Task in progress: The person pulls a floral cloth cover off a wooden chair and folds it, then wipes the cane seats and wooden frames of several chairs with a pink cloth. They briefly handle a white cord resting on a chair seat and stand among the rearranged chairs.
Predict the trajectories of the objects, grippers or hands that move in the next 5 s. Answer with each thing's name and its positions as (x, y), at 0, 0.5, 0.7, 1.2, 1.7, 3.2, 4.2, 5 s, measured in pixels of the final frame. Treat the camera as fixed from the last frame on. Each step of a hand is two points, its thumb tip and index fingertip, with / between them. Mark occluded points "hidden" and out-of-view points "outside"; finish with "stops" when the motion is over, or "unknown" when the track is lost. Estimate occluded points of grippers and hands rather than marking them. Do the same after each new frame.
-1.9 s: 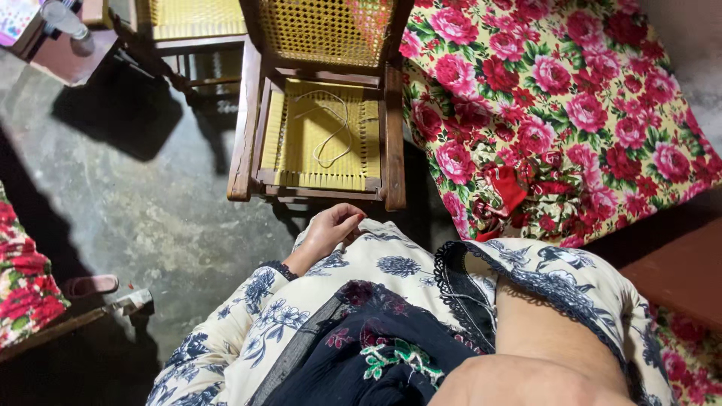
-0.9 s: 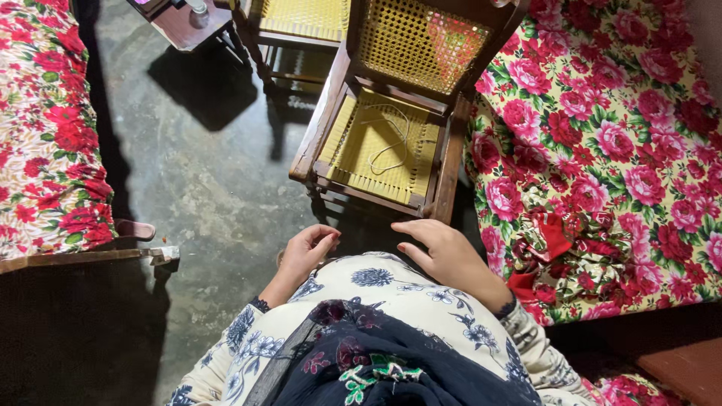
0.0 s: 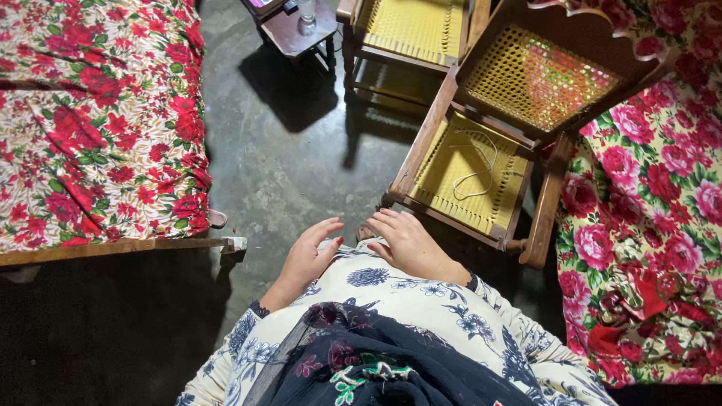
left hand: (337, 243)/(339, 226) (294, 190)/(297, 179) (292, 160)/(294, 147) (276, 90)/(282, 79) (228, 26)/(235, 10) outside outside outside
right hand: (369, 248)/(370, 220) (328, 191)/(328, 174) (319, 162)/(319, 152) (306, 97)/(310, 87) (253, 33)/(262, 19) outside outside outside

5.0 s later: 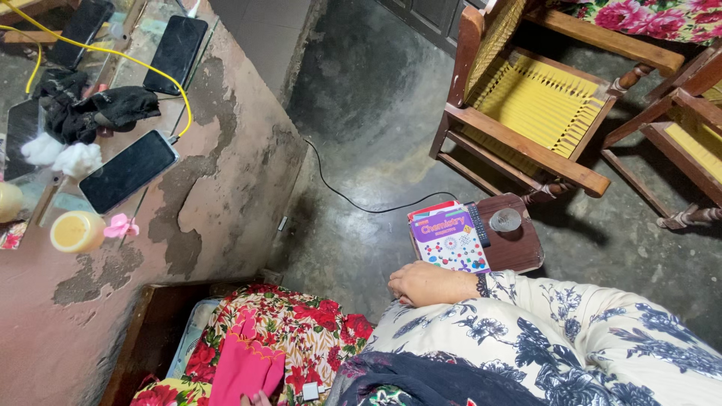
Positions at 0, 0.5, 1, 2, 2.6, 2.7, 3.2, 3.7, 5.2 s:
pink cloth with orange embroidery: (246, 370) (419, 204) (670, 253) outside (656, 183) (683, 172) (675, 59) (479, 122) outside
left hand: (252, 369)/(249, 372) (414, 281)/(411, 272) (544, 271)/(544, 268) (632, 247)/(630, 249) (627, 206)/(623, 209) (634, 193)/(628, 196) (605, 93)/(595, 87) (478, 85)/(456, 88) (670, 71)/(655, 73)
right hand: (402, 305)/(401, 295) (431, 275)/(424, 231) (664, 238)/(662, 217) outside (624, 218)/(616, 218) (652, 198)/(639, 194) outside outside outside

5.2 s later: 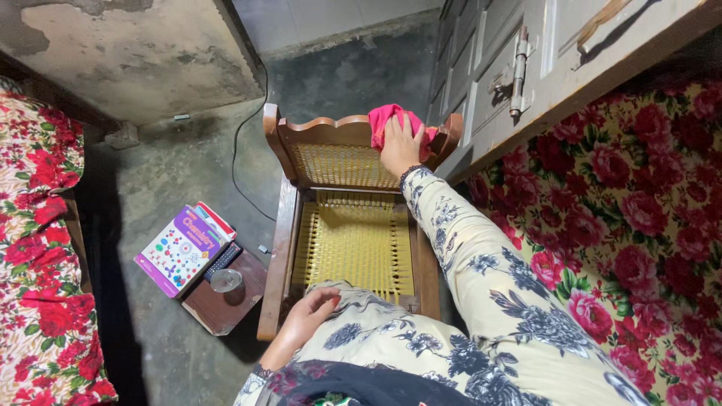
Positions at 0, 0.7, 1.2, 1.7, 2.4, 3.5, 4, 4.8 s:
pink cloth with orange embroidery: (397, 126) (431, 146) (353, 120) (306, 126) (324, 128) (431, 214) (446, 255) (408, 227)
left hand: (331, 301)/(335, 293) (327, 293)/(331, 285) (320, 293)/(322, 285) (310, 291)/(310, 284) (309, 290)/(312, 286) (366, 304)/(367, 301) (358, 311)/(359, 310) (334, 320)/(337, 319)
right hand: (387, 142)/(388, 118) (438, 164)/(434, 143) (342, 139)/(344, 122) (296, 142)/(292, 121) (325, 126)/(322, 111) (440, 215)/(436, 207) (432, 277)/(439, 262) (399, 251)/(414, 239)

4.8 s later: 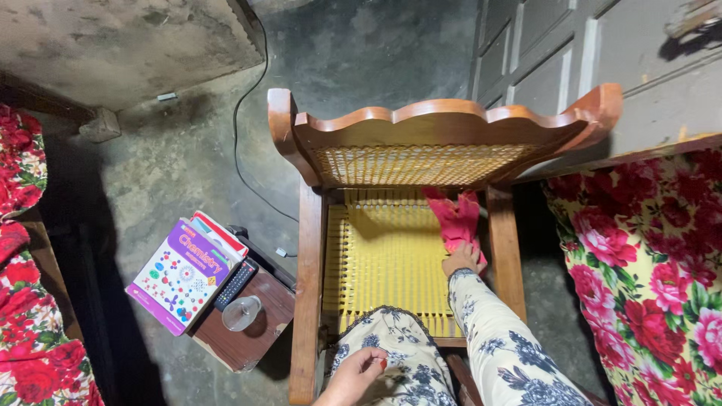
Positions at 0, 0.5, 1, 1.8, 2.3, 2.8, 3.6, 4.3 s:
pink cloth with orange embroidery: (457, 222) (381, 212) (345, 287) (386, 276) (460, 248) (340, 229) (316, 174) (294, 256)
left hand: (383, 363)/(385, 358) (394, 385)/(396, 380) (375, 370)/(377, 366) (366, 373)/(368, 369) (317, 329)/(323, 328) (313, 324)/(320, 324) (321, 317)/(328, 318) (327, 329)/(331, 329)
right hand: (448, 253)/(465, 236) (373, 225)/(377, 215) (368, 307)/(351, 291) (375, 320)/(368, 315) (470, 238)/(476, 227) (339, 237)/(337, 234) (291, 192)/(282, 180) (292, 276)/(271, 268)

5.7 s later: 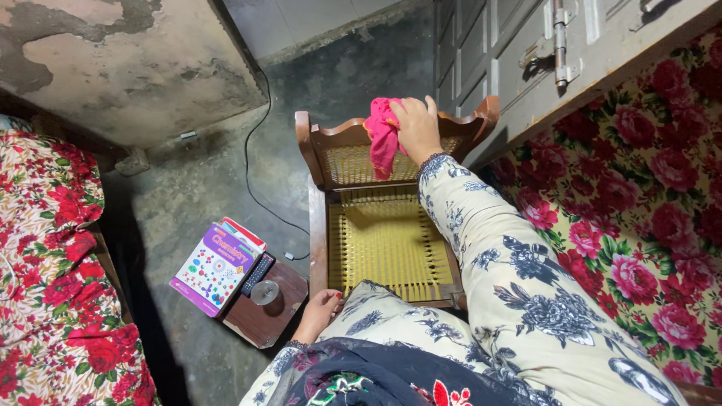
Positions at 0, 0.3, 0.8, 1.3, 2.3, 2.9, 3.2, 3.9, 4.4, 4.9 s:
pink cloth with orange embroidery: (382, 133) (476, 124) (469, 137) (472, 264) (464, 199) (473, 258) (474, 242) (465, 293) (455, 329) (447, 307)
left hand: (340, 293)/(344, 294) (354, 299)/(355, 302) (364, 306)/(361, 305) (368, 308)/(366, 306) (365, 322)/(361, 325) (371, 329)/(368, 328) (370, 342)/(367, 340) (350, 388)/(348, 384) outside outside
right hand: (402, 118)/(396, 103) (496, 104)/(505, 85) (478, 158)/(488, 150) (480, 238)/(480, 232) (449, 215)/(452, 211) (462, 269)/(461, 270) (468, 266)/(467, 266) (446, 300)/(445, 297) (441, 346)/(441, 339) (427, 326)/(426, 317)

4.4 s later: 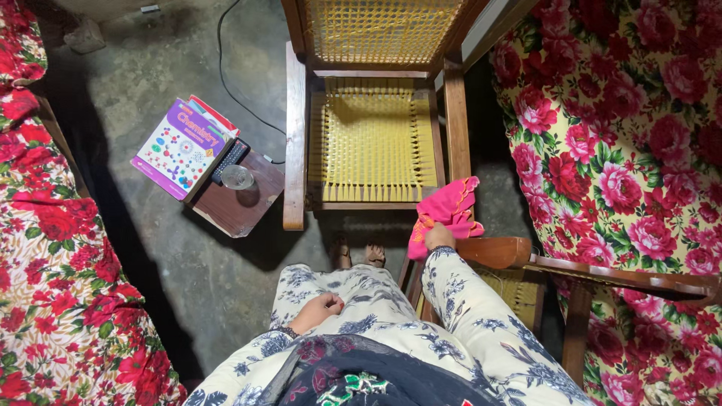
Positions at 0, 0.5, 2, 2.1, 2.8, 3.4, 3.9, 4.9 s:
pink cloth with orange embroidery: (447, 212) (439, 201) (414, 156) (409, 150) (329, 130) (434, 169) (341, 200) (356, 220)
left hand: (343, 305)/(343, 305) (354, 311)/(353, 312) (352, 286)/(356, 289) (352, 285)/(356, 287) (357, 277)/(361, 278) (357, 275)/(361, 277) (352, 271)/(355, 275) (353, 238)/(355, 225)
right hand: (432, 227)/(433, 224) (419, 218)/(419, 212) (410, 173)/(430, 164) (404, 164)/(425, 155) (342, 135)/(339, 127) (431, 196)/(437, 186) (344, 221)/(338, 215) (357, 216)/(362, 193)

